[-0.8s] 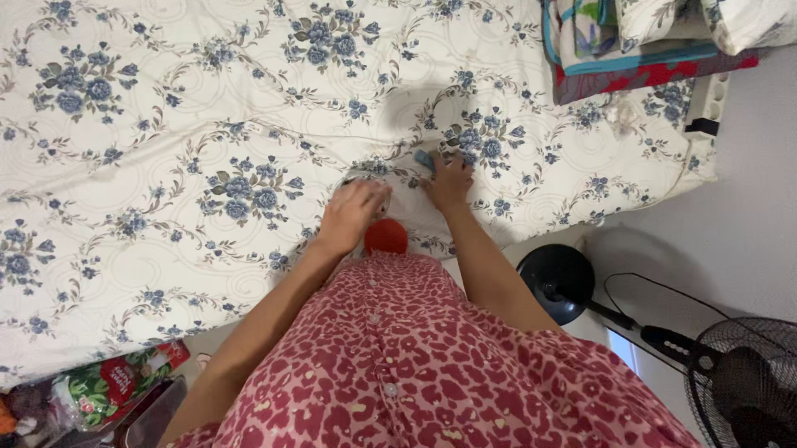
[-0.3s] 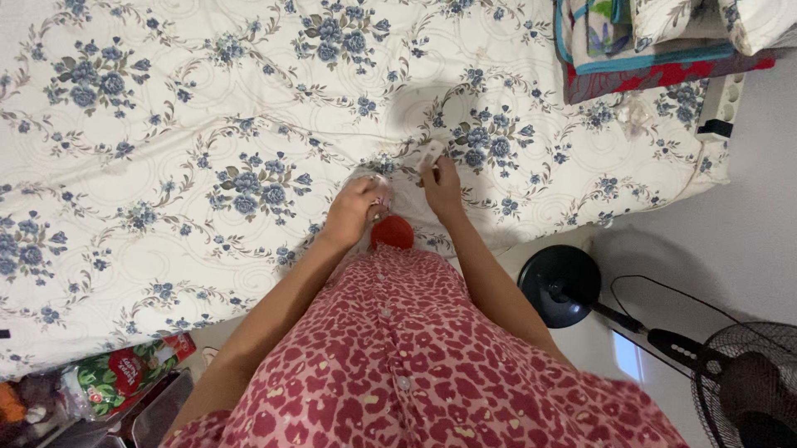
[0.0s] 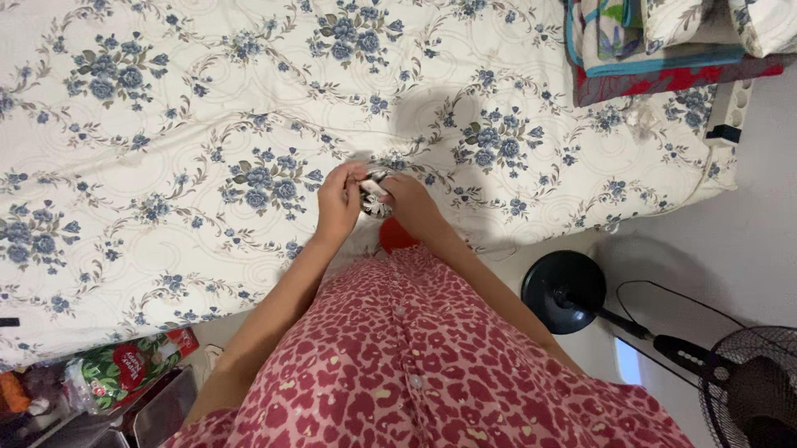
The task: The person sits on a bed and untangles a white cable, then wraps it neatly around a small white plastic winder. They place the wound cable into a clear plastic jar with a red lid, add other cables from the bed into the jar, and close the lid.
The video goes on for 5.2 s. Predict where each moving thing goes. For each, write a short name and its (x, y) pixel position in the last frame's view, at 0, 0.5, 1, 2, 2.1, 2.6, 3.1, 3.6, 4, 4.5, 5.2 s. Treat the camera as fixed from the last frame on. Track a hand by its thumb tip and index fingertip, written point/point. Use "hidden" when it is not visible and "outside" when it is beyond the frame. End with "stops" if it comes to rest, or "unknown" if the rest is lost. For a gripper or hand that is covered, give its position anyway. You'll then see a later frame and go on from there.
clear plastic jar: (374, 197) (381, 195) (384, 195) (382, 195) (390, 195) (398, 187) (390, 178) (374, 183) (386, 208) (378, 190) (310, 217)
red jar lid: (395, 235) (395, 235) (395, 235) (395, 235) (395, 235) (395, 235) (407, 226) (384, 180) (391, 209) (392, 180) (315, 214)
white cable winder: (372, 190) (380, 195) (387, 191) hidden hidden hidden (387, 182) hidden hidden hidden hidden
left hand: (364, 181)/(369, 162) (379, 203)/(375, 191) (382, 207)/(380, 206) (366, 205)/(377, 179) (369, 204)/(384, 176) (391, 201)/(394, 165) (384, 174)/(392, 161) (370, 175)/(375, 161) (398, 236)/(385, 176) (402, 204)/(386, 155) (341, 232)/(312, 191)
right hand: (384, 197)/(379, 186) (387, 190)/(383, 176) (382, 174)/(378, 172) (392, 199)/(388, 188) (401, 196)/(395, 188) (406, 179)/(403, 176) (400, 240)/(408, 195) (379, 208)/(370, 159) (392, 230)/(378, 199) (380, 191)/(395, 149) (334, 230)/(294, 222)

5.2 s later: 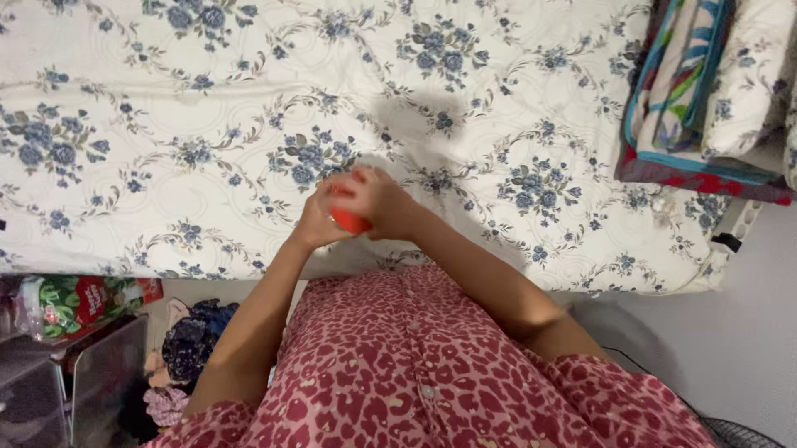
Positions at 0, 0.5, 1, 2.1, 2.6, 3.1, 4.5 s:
clear plastic jar: (339, 207) (345, 216) (347, 213) (353, 202) (347, 201) (347, 201) (402, 199)
red jar lid: (350, 207) (388, 155) (388, 155) (382, 154) (352, 196) (353, 194) (417, 180)
white cable winder: hidden (340, 214) (344, 208) (347, 199) hidden hidden hidden
left hand: (364, 230)/(349, 182) (356, 242)/(333, 189) (361, 241)/(334, 187) (370, 229)/(340, 180) (374, 220)/(350, 172) (373, 216)/(359, 178) (409, 227)/(402, 162)
right hand: (359, 226)/(328, 207) (338, 119)/(333, 91) (352, 173)/(352, 166) (364, 174)/(360, 132) (353, 224)/(333, 191) (353, 218)/(335, 195) (392, 199)/(410, 155)

